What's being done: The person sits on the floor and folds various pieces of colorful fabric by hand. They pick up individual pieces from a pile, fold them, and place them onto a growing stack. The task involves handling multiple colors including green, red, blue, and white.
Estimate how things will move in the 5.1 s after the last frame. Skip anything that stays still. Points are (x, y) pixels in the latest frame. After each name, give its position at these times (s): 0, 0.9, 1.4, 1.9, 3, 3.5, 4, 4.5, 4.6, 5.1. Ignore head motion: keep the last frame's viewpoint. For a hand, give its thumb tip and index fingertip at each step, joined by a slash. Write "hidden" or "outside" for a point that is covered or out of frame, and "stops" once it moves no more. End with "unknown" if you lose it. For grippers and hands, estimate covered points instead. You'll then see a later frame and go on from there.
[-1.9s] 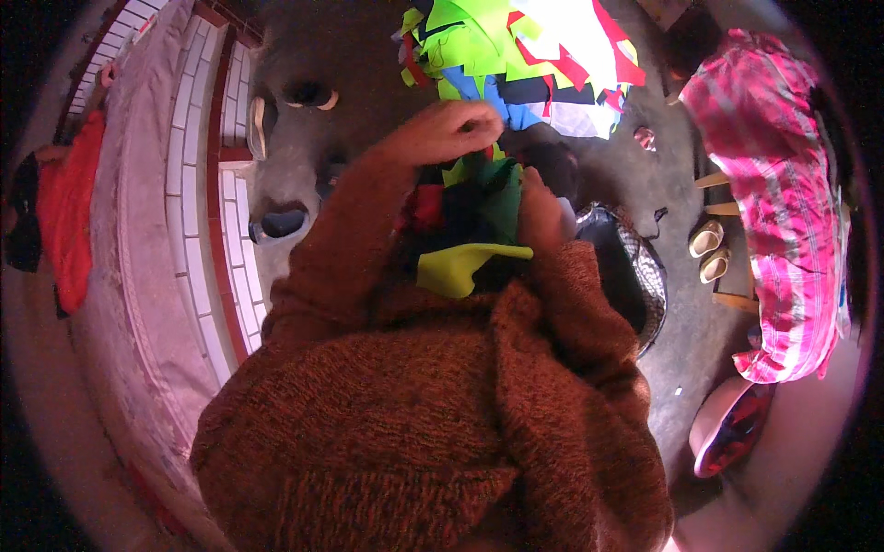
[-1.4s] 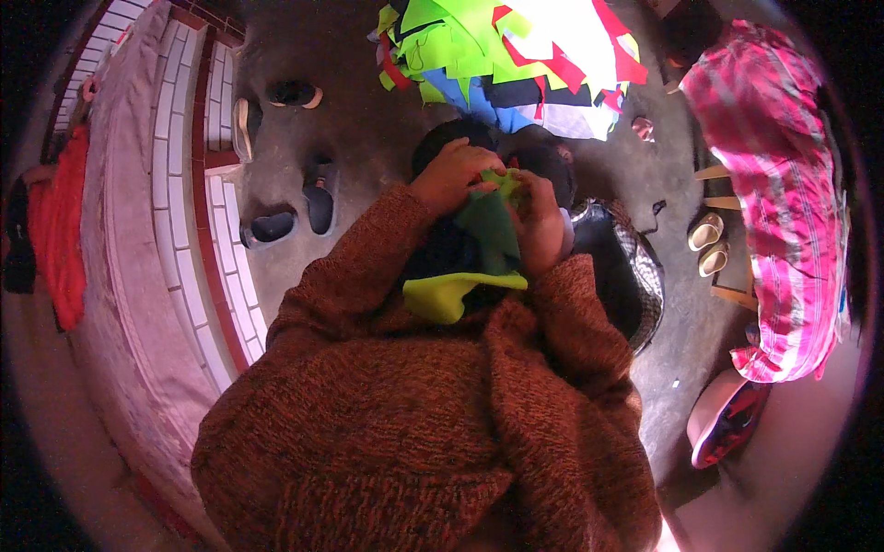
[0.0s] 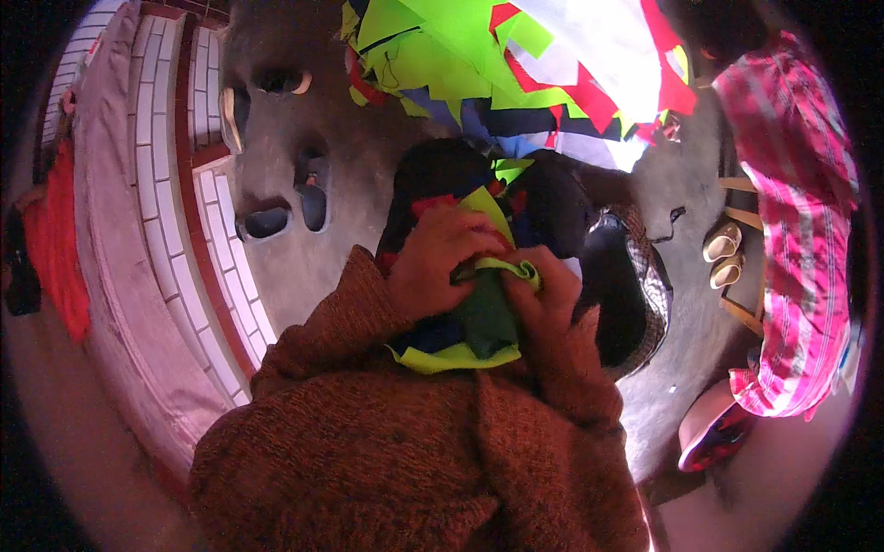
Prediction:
neon green fabric piece: (503, 268) (482, 214) (488, 193) (499, 200) outside (616, 16) stops
red fabric piece: hidden (427, 228) (428, 213) (408, 189) (512, 2) (479, 9) outside outside outside outside
left hand: (476, 273)/(498, 247) (426, 193)/(445, 191) (371, 160)/(431, 149) (355, 113)/(436, 100) outside outside outside outside outside (498, 27)/outside
right hand: (507, 283)/(510, 261) (531, 259)/(530, 242) (525, 276)/(526, 234) (455, 315)/(464, 265) (457, 305)/(464, 263) (460, 305)/(467, 261) stops

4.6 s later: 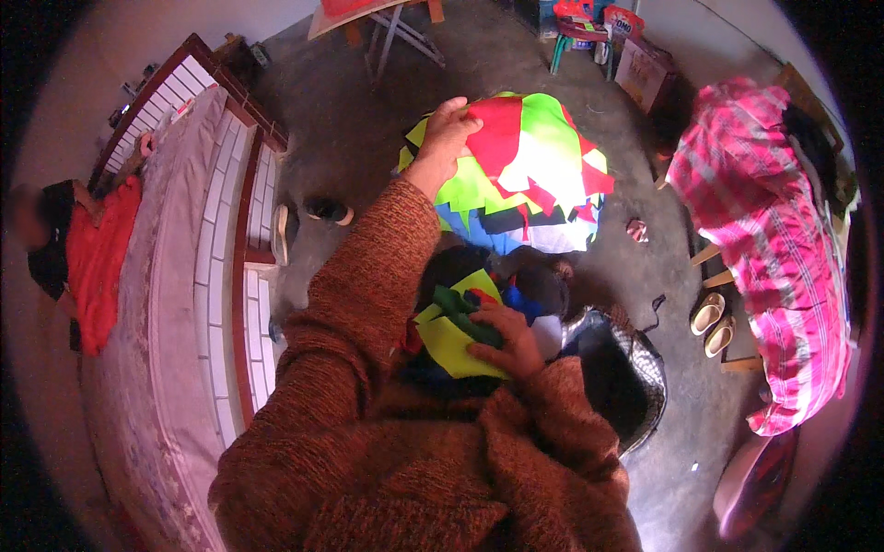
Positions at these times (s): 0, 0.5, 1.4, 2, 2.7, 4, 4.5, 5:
red fabric piece: (495, 132) (496, 158) stops
dark green fabric piece: (464, 315) (464, 315) (484, 329) (509, 324) (437, 313) (448, 139) (440, 195) (440, 195)
left hand: (480, 120)/(467, 102) (484, 164)/(473, 133) (473, 292)/(466, 277) (486, 319)/(502, 283) (448, 262)/(465, 255) (437, 152)/(435, 140) (429, 226)/(432, 216) (469, 295)/(471, 275)
right hand: (474, 350)/(477, 318) (474, 351)/(477, 318) (507, 334)/(510, 317) (536, 305)/(540, 293) (530, 294)/(524, 274) (467, 358)/(465, 319) (471, 357)/(467, 319) (532, 320)/(533, 300)

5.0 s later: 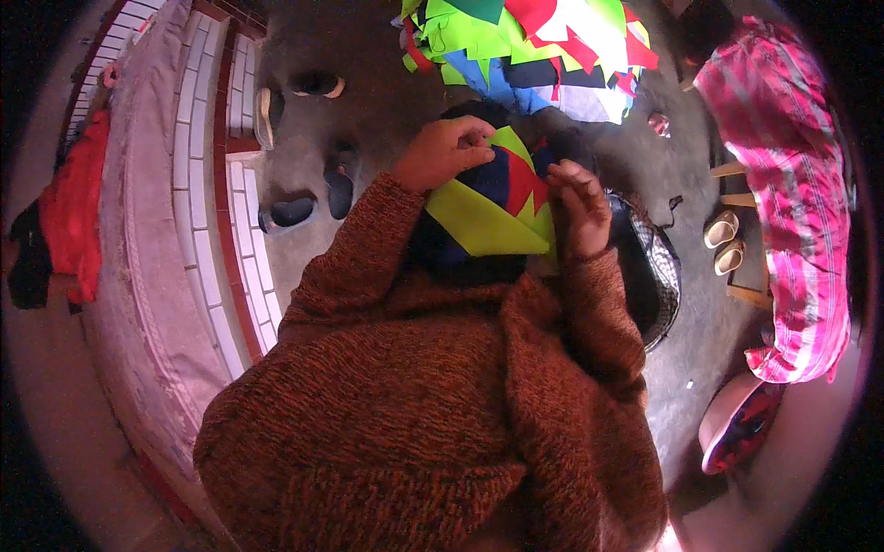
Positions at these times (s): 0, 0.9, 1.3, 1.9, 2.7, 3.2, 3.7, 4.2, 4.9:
blue fabric piece: (485, 177) (482, 170) (504, 168) (546, 155) (532, 134) (517, 136) (501, 22) (568, 6) (568, 6)
left hand: (489, 156)/(491, 134) (491, 148)/(485, 144) (516, 144)/(518, 136) (528, 172)/(537, 142) (515, 133)/(525, 116) (502, 129)/(512, 117) outside outside (495, 125)/(495, 115)
right hand: (562, 192)/(563, 169) (562, 187)/(564, 173) (509, 203)/(514, 174) (577, 158)/(552, 139) (542, 177)/(544, 150) (545, 172)/(534, 162) (520, 185)/(516, 175) (521, 186)/(517, 178) (547, 179)/(545, 174)

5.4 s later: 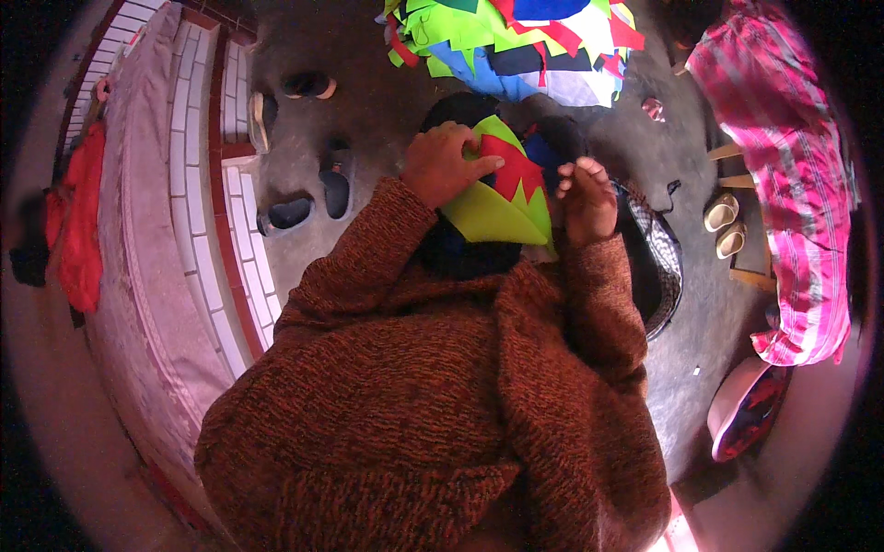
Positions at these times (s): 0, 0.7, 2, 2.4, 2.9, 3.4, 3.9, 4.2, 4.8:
red fabric piece: (508, 166) (509, 134) (540, 164) (524, 139) (510, 136) outside outside stops
left hand: (494, 165)/(472, 146) (483, 121)/(490, 112) (551, 194)/(542, 153) (491, 123)/(516, 121) (486, 131)/(500, 117) outside outside outside (460, 130)/(458, 114)
right hand: (580, 169)/(581, 162) (568, 177)/(554, 146) (536, 167)/(545, 157) (560, 159)/(562, 150) (559, 159)/(558, 150) (533, 170)/(531, 162) (532, 174)/(531, 168) (531, 172)/(530, 170) (548, 167)/(548, 158)

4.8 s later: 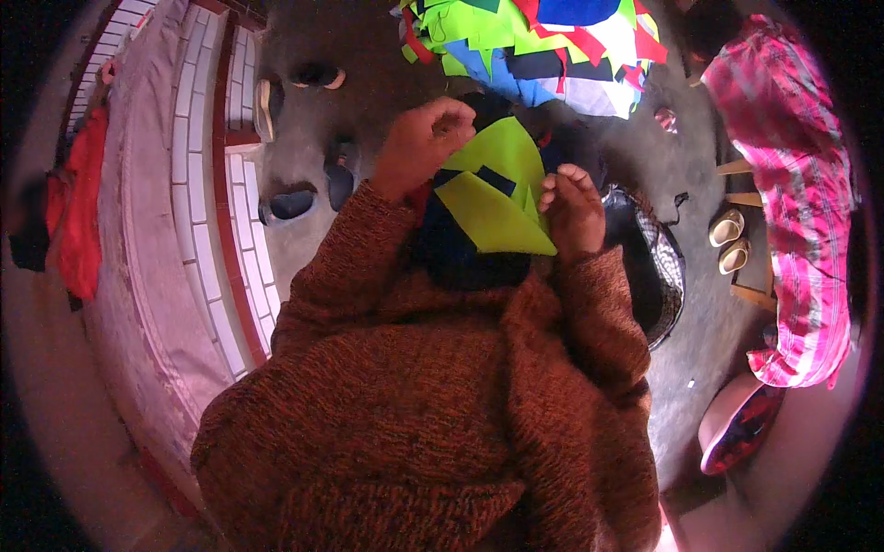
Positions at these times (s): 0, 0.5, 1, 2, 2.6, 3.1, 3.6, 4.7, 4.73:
neon green fabric piece: (503, 152) (503, 152) (503, 152) (496, 150) (393, 97) outside outside outside outside
neon yellow fabric piece: (490, 217) (502, 226) (525, 266) (497, 235) (502, 230) (496, 222) (494, 216) (523, 223) (523, 223)
left hand: (473, 135)/(471, 118) (490, 201)/(484, 178) (473, 304)/(486, 278) (463, 163)/(450, 155) (370, 63)/(367, 56) outside outside (437, 207)/(440, 198) (438, 206)/(442, 198)
right hand: (561, 177)/(561, 167) (575, 176)/(573, 167) (533, 183)/(545, 162) (519, 206)/(533, 164) (514, 257)/(511, 223) (512, 242)/(510, 220) (511, 239)/(511, 220) (544, 234)/(547, 190) (543, 234)/(547, 191)

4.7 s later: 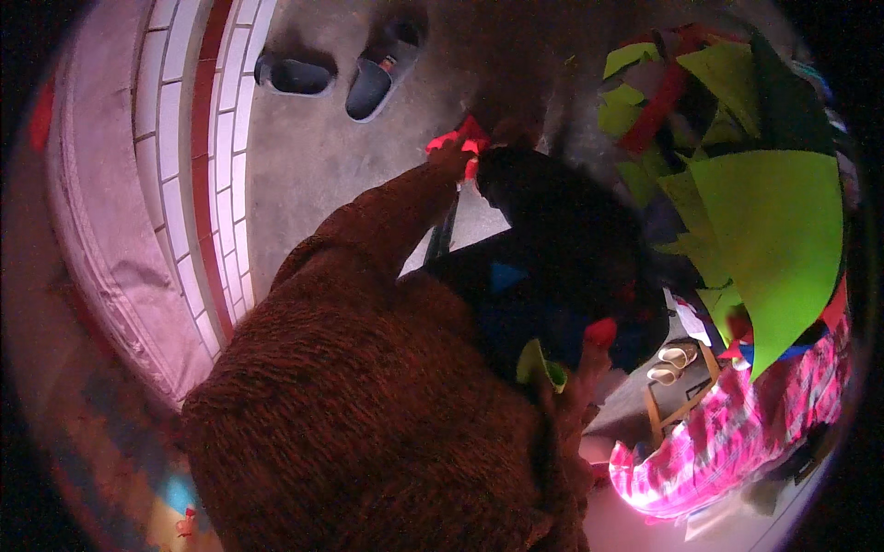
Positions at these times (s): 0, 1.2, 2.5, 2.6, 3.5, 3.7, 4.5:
red fabric strip: (466, 141) (460, 157) outside (554, 551) (578, 494) (576, 496) (601, 496)
neon yellow fabric piece: (540, 364) (545, 336) (489, 429) stops
left hand: (466, 168)/(475, 159) (433, 144)/(449, 121) outside (562, 550)/(575, 546) (594, 446)/(620, 440) (598, 439)/(602, 424) (586, 448)/(598, 444)
right hand: (547, 369)/(581, 344) (535, 356)/(548, 344) (541, 435)/(620, 443) (611, 431)/(629, 434) (611, 446)/(620, 463) (610, 452)/(623, 468) (642, 472)/(653, 461)

